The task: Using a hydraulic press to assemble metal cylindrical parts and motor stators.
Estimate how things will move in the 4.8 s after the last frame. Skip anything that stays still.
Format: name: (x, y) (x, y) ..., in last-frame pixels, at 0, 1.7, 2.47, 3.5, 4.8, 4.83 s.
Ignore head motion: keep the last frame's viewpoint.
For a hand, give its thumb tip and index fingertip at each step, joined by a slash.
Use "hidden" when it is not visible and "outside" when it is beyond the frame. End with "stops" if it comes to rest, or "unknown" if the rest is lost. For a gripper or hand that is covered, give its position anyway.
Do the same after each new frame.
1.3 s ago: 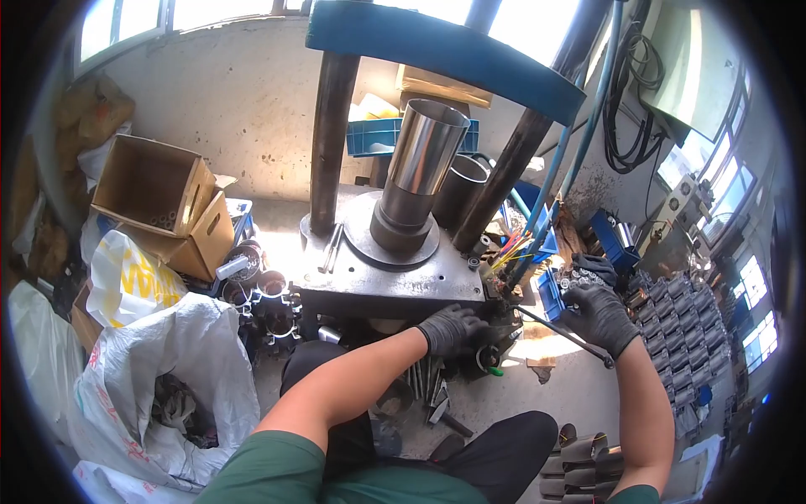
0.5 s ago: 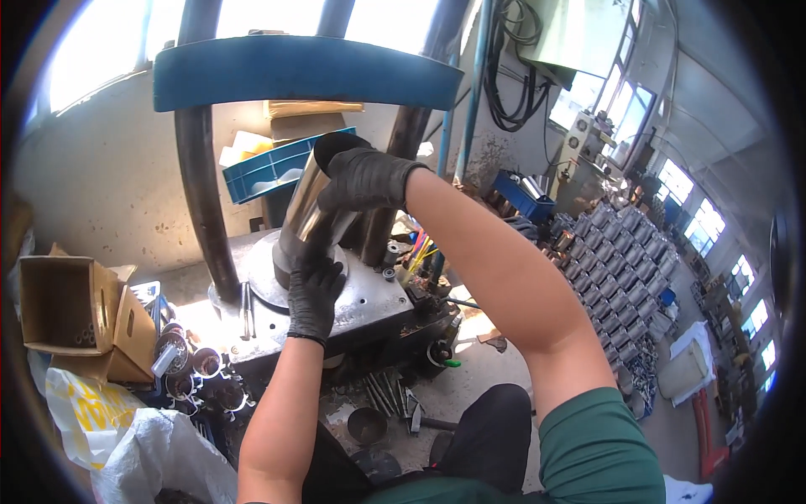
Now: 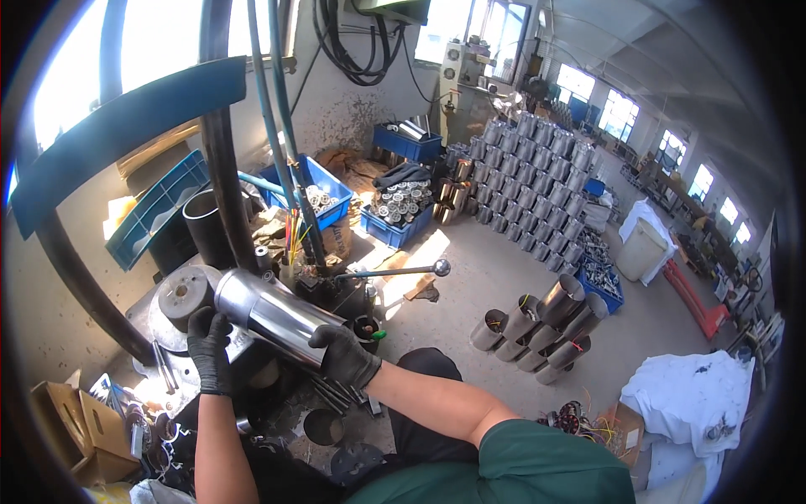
shiny steel tube housing: (292, 328) (470, 351) (466, 339) (465, 316) stops
dark stepped steel sleeve: (237, 296) (247, 314) (235, 324) (265, 317) (224, 281) (217, 280)
left hand: (219, 314)/(213, 307) (224, 260)/(209, 269) (222, 264)/(208, 271) (235, 265)/(222, 275) (213, 291)/(245, 284) (203, 290)/(237, 279)
right hand: (317, 341)/(293, 323) (470, 340)/(470, 338) (460, 350)/(456, 345) (348, 334)/(340, 332) (237, 309)/(234, 291) (228, 308)/(224, 288)

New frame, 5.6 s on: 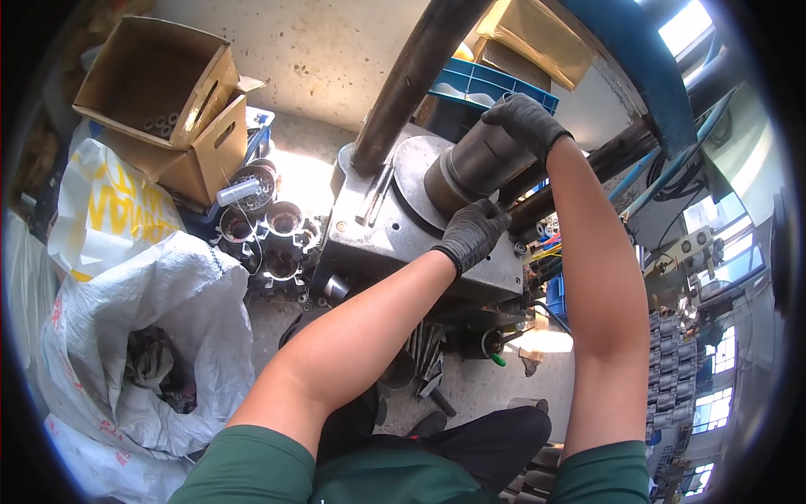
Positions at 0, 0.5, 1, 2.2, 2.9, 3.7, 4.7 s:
dark stepped steel sleeve: (485, 161) (490, 148) stops
left hand: (507, 217)/(497, 219) (507, 268)/(494, 253) (503, 293)/(496, 273) (496, 307)/(488, 288) (496, 317)/(490, 301) (482, 291)/(475, 265) (456, 290)/(453, 277)
right hand: (494, 123)/(483, 119) (535, 142)/(537, 122) (553, 127)/(525, 128) (560, 132)/(559, 130) (539, 129)/(529, 140) (514, 310)/(512, 301) outside

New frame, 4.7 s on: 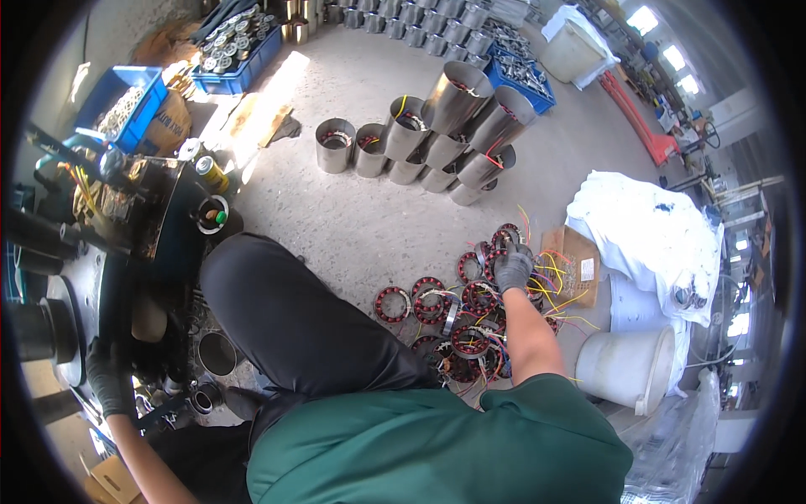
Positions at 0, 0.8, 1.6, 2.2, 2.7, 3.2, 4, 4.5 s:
motor stator with red windings and lead wires: (508, 242) (483, 260) (288, 165) (78, 304) (85, 314) (82, 324) (102, 317) (101, 314)
left hand: (114, 344)/(110, 339) (112, 348)/(110, 344) (115, 332)/(106, 329) (102, 349)/(108, 341) (87, 359)/(87, 339) (100, 361)/(73, 349) (99, 340)/(95, 318) (104, 340)/(88, 318)
right hand: (500, 258)/(507, 245) (483, 271)/(498, 244) (280, 181)/(276, 150) (84, 322)/(71, 279) (89, 319)/(78, 286) (81, 282)/(79, 286) (93, 275)/(89, 299) (97, 266)/(106, 290)

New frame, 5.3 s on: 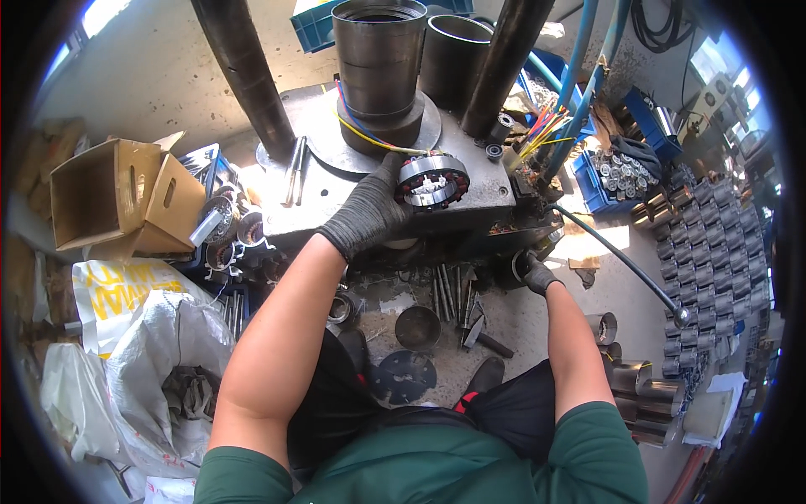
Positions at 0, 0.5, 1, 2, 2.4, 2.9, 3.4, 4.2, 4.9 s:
orange-handled screwdriver: hidden (525, 240) (363, 201) (279, 179) (272, 174) (390, 183) (367, 180) (358, 193) (550, 238)
right hand: (523, 279)/(525, 252) (528, 247)/(530, 236) (546, 170)/(543, 155) (515, 160)/(483, 168) (500, 164)/(477, 165) (535, 153)/(503, 154) (515, 158)/(483, 160) (518, 152)/(492, 170) (536, 234)/(545, 239)

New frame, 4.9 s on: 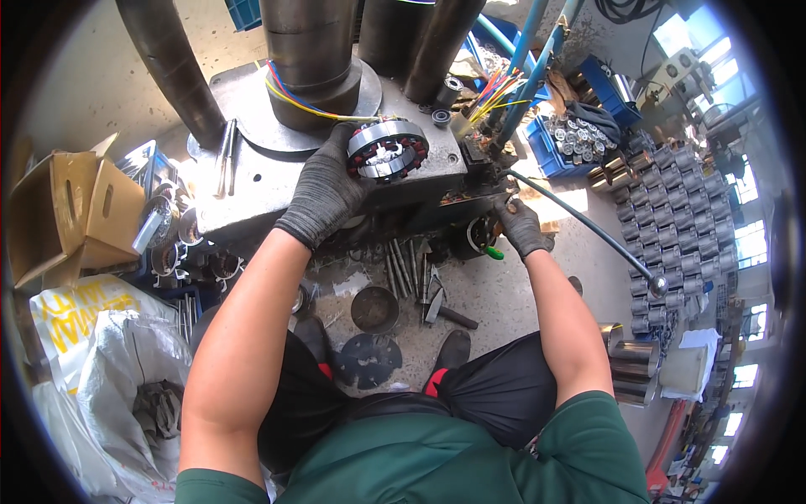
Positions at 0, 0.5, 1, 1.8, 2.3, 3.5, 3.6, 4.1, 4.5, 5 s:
motor stator with red windings and lead wires: (387, 150) (390, 150) (428, 146) (396, 146) (397, 147) (401, 136) (407, 136) (408, 140) (407, 139) (402, 143)
orange-handled screwdriver: (511, 207) (503, 222) (537, 290) stops
flat metal file: hidden hidden hidden (524, 269) (445, 273) (411, 195) (414, 194) (406, 183) (443, 217) (406, 198)
left hand: (377, 176)/(362, 132) (393, 183)/(364, 133) (422, 178)/(399, 125) (375, 167)/(364, 123) (385, 167)/(374, 125) (373, 159)/(369, 127) (375, 155)/(372, 125) (384, 157)/(377, 128) (374, 154)/(375, 127) (372, 156)/(370, 129)
right hand: (494, 202)/(504, 206) (501, 209)/(510, 211) (528, 211)/(533, 205) (550, 276)/(536, 266) (473, 346)/(479, 295) (458, 274)/(444, 221) (457, 268)/(442, 216) (435, 247)/(429, 202) (489, 295)/(473, 248) (436, 268)/(428, 215)

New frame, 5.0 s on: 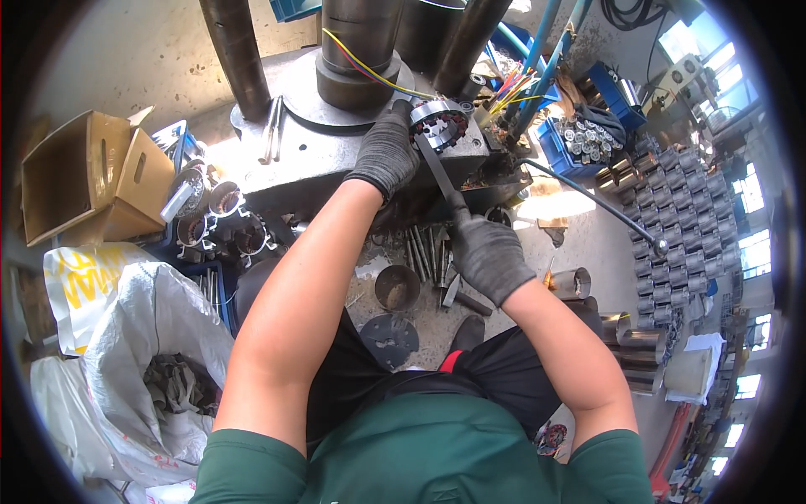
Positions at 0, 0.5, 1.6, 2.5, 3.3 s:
motor stator with red windings and lead wires: (438, 125) (438, 125) (485, 176) (505, 168) (485, 187)
flat metal file: (440, 174) (455, 188) hidden hidden hidden
left hand: (411, 135)/(410, 111) (414, 144)/(409, 116) (478, 189)/(474, 158) (437, 157)/(442, 156) (473, 194)/(471, 184)
right hand: (464, 239)/(459, 191) (493, 258)/(481, 215) (532, 164)/(462, 170) (540, 171)/(507, 148) (522, 174)/(486, 166)

